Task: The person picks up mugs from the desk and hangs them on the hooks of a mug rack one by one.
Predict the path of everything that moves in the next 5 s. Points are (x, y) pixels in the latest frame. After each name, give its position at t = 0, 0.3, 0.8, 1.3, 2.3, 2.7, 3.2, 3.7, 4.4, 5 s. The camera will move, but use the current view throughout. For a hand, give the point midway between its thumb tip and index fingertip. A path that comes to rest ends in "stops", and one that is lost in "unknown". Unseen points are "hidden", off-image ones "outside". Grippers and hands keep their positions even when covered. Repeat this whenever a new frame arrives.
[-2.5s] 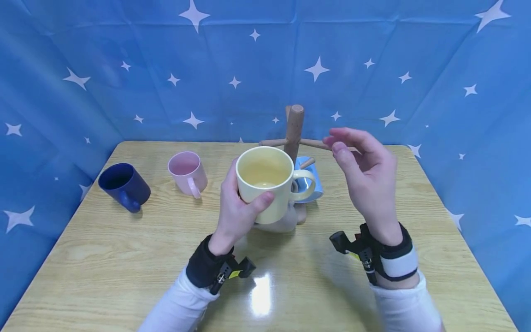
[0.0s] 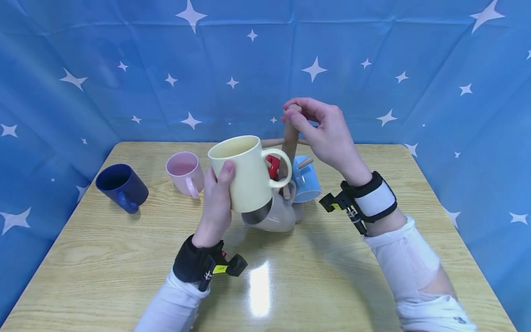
pale yellow mug: (242, 173) (242, 172) (238, 169) (240, 168) (244, 166) (246, 167) (250, 168) (254, 168) (257, 168) (259, 168)
left hand: (236, 157) (232, 152) (224, 147) (225, 145) (230, 146) (233, 146) (235, 148) (240, 150) (244, 152) (246, 153)

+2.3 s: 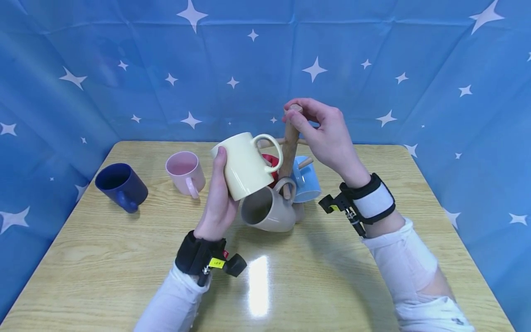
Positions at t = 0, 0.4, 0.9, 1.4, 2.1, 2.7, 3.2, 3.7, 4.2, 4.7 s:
pale yellow mug: (244, 166) (246, 166) (250, 167) (254, 168) (257, 167) (259, 167) (260, 167) (261, 166) stops
left hand: (231, 146) (233, 146) (236, 148) (240, 149) (244, 151) (247, 153) stops

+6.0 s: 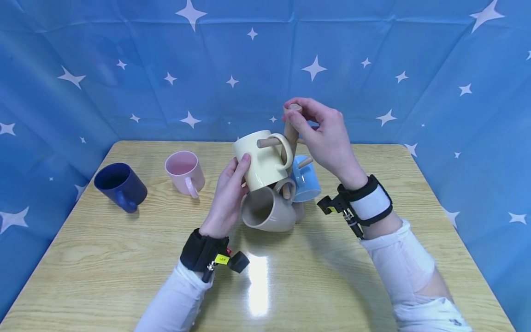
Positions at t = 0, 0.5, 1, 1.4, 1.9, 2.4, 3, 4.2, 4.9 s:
right hand: (285, 112) (285, 112) (286, 110) (298, 108) (327, 127) (335, 150) (329, 158) (323, 162) (322, 163)

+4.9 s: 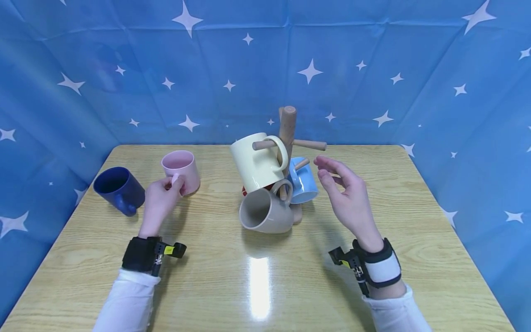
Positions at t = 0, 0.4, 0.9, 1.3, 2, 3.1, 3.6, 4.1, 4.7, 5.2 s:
pink mug: (182, 172) (180, 175) (180, 175) (180, 169) (184, 160) (288, 184) (297, 186) (307, 191) (308, 193) (314, 194)
left hand: (182, 184) (170, 176) (160, 179) (155, 176) (154, 171) (249, 187) (256, 189) (265, 193) (267, 193) (271, 193)
right hand: (317, 165) (315, 165) (315, 166) (315, 168) (315, 171) (311, 174) (304, 179) (304, 181) (300, 184) (306, 182)

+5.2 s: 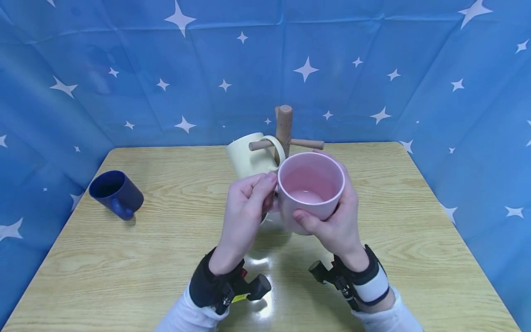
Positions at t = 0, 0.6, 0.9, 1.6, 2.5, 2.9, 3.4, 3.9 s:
pink mug: (309, 192) (313, 191) (315, 189) hidden (354, 170) (354, 168) (350, 169) (347, 168)
left hand: (267, 192) (273, 191) (277, 186) (254, 158) (282, 109) (288, 108) (289, 113) (289, 113)

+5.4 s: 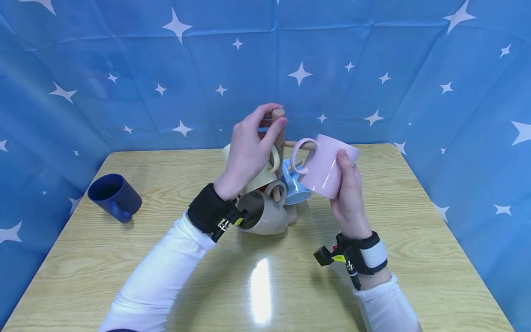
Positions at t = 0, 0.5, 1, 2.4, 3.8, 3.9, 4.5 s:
pink mug: (329, 166) (322, 166) (312, 166) (303, 166) stops
left hand: (283, 116) (283, 116) (283, 116) (281, 119) (244, 145) stops
right hand: (334, 148) (328, 148) (318, 147) (316, 149) (312, 140) (310, 141) (309, 144)

